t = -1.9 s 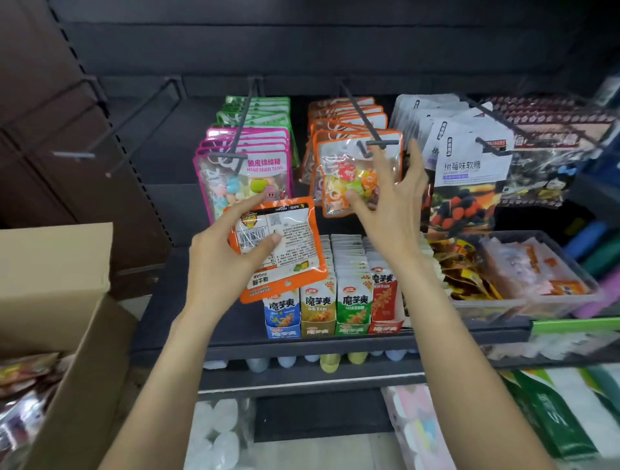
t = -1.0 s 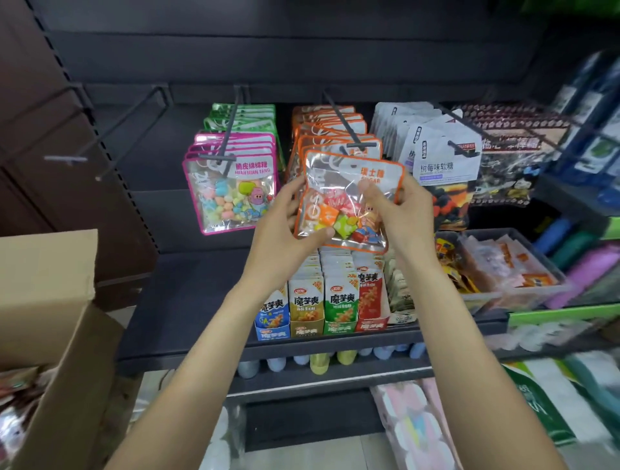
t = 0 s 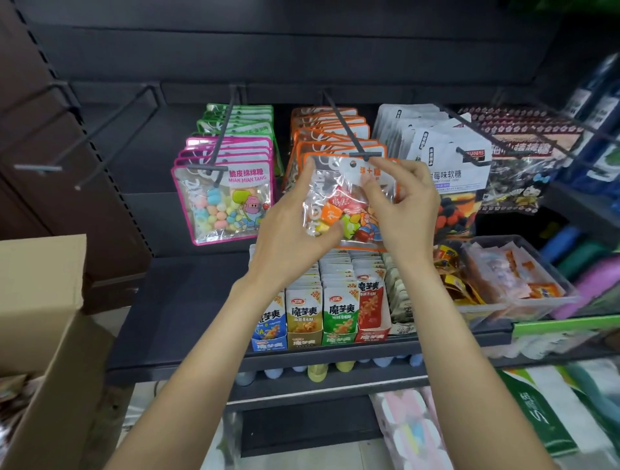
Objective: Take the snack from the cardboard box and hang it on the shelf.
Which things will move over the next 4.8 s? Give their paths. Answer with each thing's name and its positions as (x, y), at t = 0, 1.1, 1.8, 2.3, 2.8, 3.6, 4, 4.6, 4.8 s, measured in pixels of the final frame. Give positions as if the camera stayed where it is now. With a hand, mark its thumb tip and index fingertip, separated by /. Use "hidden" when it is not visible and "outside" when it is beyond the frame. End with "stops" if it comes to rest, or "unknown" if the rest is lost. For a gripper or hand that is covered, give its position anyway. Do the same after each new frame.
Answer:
orange-edged bag of mixed fruit candy: (347, 202) (341, 189) stops
left hand: (339, 222)/(307, 153) (310, 238)/(300, 186) outside outside outside outside outside outside outside
right hand: (366, 173)/(369, 157) (343, 209)/(362, 180) outside outside outside (0, 377)/(8, 374) outside outside outside

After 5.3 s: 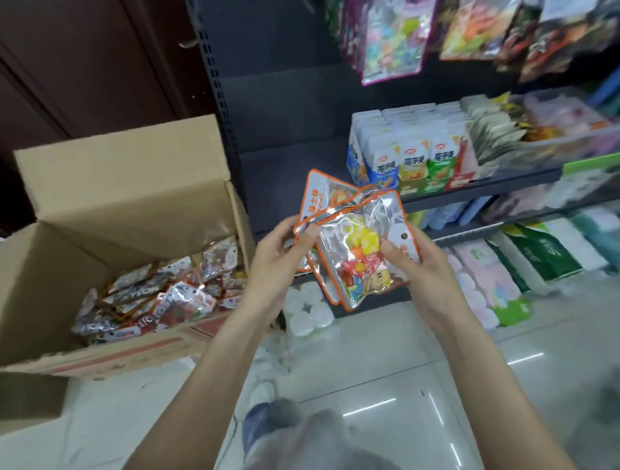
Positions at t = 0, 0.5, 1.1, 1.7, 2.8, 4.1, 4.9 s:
orange-edged bag of yellow and red candy: (362, 248) (528, 182) outside (507, 8) outside hidden hidden
orange-edged bag of fruit candy: (324, 202) (399, 171) (484, 69) (454, 80) (494, 30) (455, 20) (455, 20)
orange-edged bag of orange and purple candy: (325, 257) (425, 192) (524, 80) (502, 84) (554, 66) (561, 34) (532, 8)
left hand: (315, 229)/(319, 219) (412, 165)/(413, 163) (505, 42)/(510, 33) (483, 50)/(483, 47) outside (548, 52)/(533, 17) (518, 28)/outside
right hand: (379, 241)/(376, 224) (528, 182)/(529, 176) outside outside (555, 54)/(575, 20) (556, 50)/(557, 46) (522, 7)/outside

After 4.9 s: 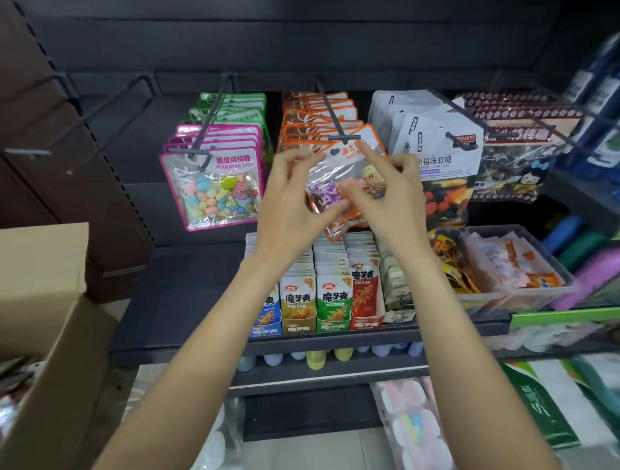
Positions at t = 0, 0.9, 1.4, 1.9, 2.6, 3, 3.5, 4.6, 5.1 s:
orange-edged bag of stone candy: hidden hidden hidden (97, 362) (97, 362) (97, 362) (79, 364) outside outside
left hand: (342, 197)/(321, 156) (327, 196)/(303, 143) (157, 296)/(169, 283) outside outside outside (5, 388)/(7, 362) outside outside
right hand: (348, 176)/(362, 138) (343, 184)/(364, 143) (226, 288)/(219, 279) (12, 467)/outside (3, 398)/(20, 368) (61, 369)/(90, 338) (45, 377)/(79, 341) outside outside

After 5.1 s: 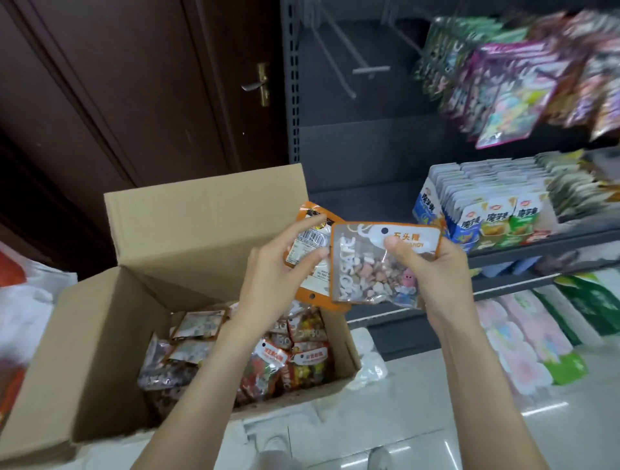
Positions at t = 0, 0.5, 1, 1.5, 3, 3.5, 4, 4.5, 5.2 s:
orange-edged bag of stone candy: (383, 265) (504, 231) (502, 152) (478, 123) (487, 60) (487, 60) (487, 60) (487, 60) hidden
orange-edged bag of stone candy: (315, 256) (458, 245) (479, 205) (445, 166) (440, 171) (479, 161) (526, 131) (462, 123) (454, 68)
orange-edged bag of stone candy: hidden (539, 317) (512, 255) (459, 207) (463, 196) (479, 176) (440, 187) (477, 155) (474, 144)
left hand: (329, 248)/(328, 216) (465, 236)/(438, 192) (469, 191)/(450, 140) (439, 157)/(435, 106) (435, 159)/(388, 124) (431, 190)/(428, 139) (390, 192)/(378, 152) (417, 164)/(432, 114) (419, 152)/(425, 109)
right hand: (385, 239)/(388, 238) (501, 206)/(533, 163) (489, 160)/(515, 111) (465, 128)/(487, 82) (447, 173)/(450, 161) (489, 175)/(501, 149) (538, 121)/(530, 128) (488, 112)/(483, 80) (471, 127)/(467, 107)

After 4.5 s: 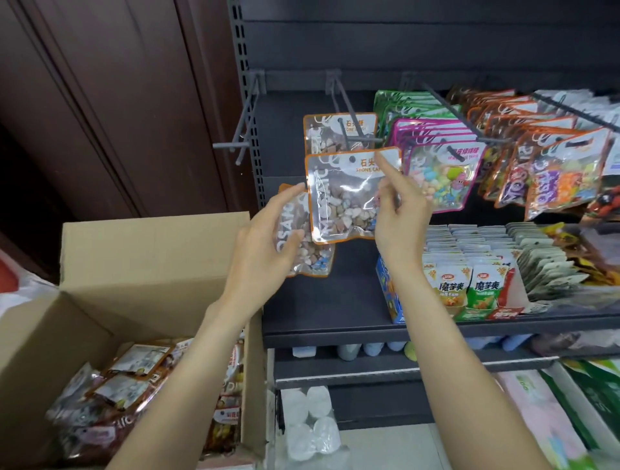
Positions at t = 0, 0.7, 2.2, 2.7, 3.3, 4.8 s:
orange-edged bag of stone candy: (353, 195) (340, 144) hidden hidden hidden hidden
orange-edged bag of stone candy: (302, 235) (315, 223) (338, 137) (332, 141) stops
left hand: (299, 230)/(303, 186) (304, 219)/(301, 180) (316, 153)/(311, 120) (192, 317)/(202, 308) (135, 354)/(147, 330) (206, 371)/(216, 325)
right hand: (387, 186)/(380, 155) (357, 200)/(360, 180) (344, 192)/(348, 148) (273, 312)/(262, 305) (195, 350)/(196, 336) (213, 376)/(225, 340)

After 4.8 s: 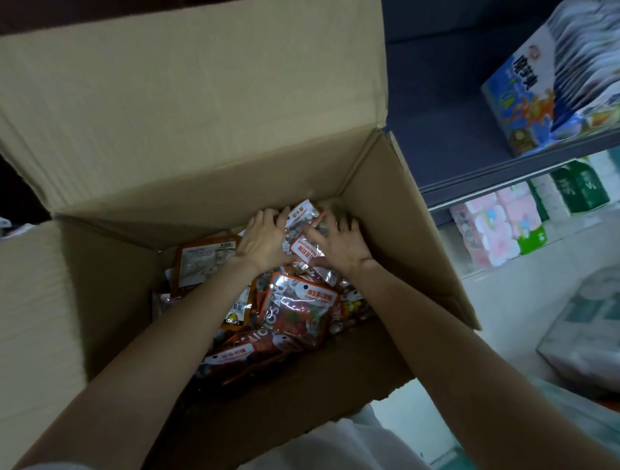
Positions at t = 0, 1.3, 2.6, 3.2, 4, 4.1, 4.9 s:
red-edged bag of jelly beans: hidden (317, 232) outside outside outside outside outside
orange-edged bag of stone candy: hidden (293, 204) outside outside outside outside outside
left hand: (299, 256)/(284, 203) (301, 229)/(280, 155) outside outside outside outside outside
right hand: (310, 259)/(304, 218) (312, 231)/(329, 200) outside outside outside outside outside

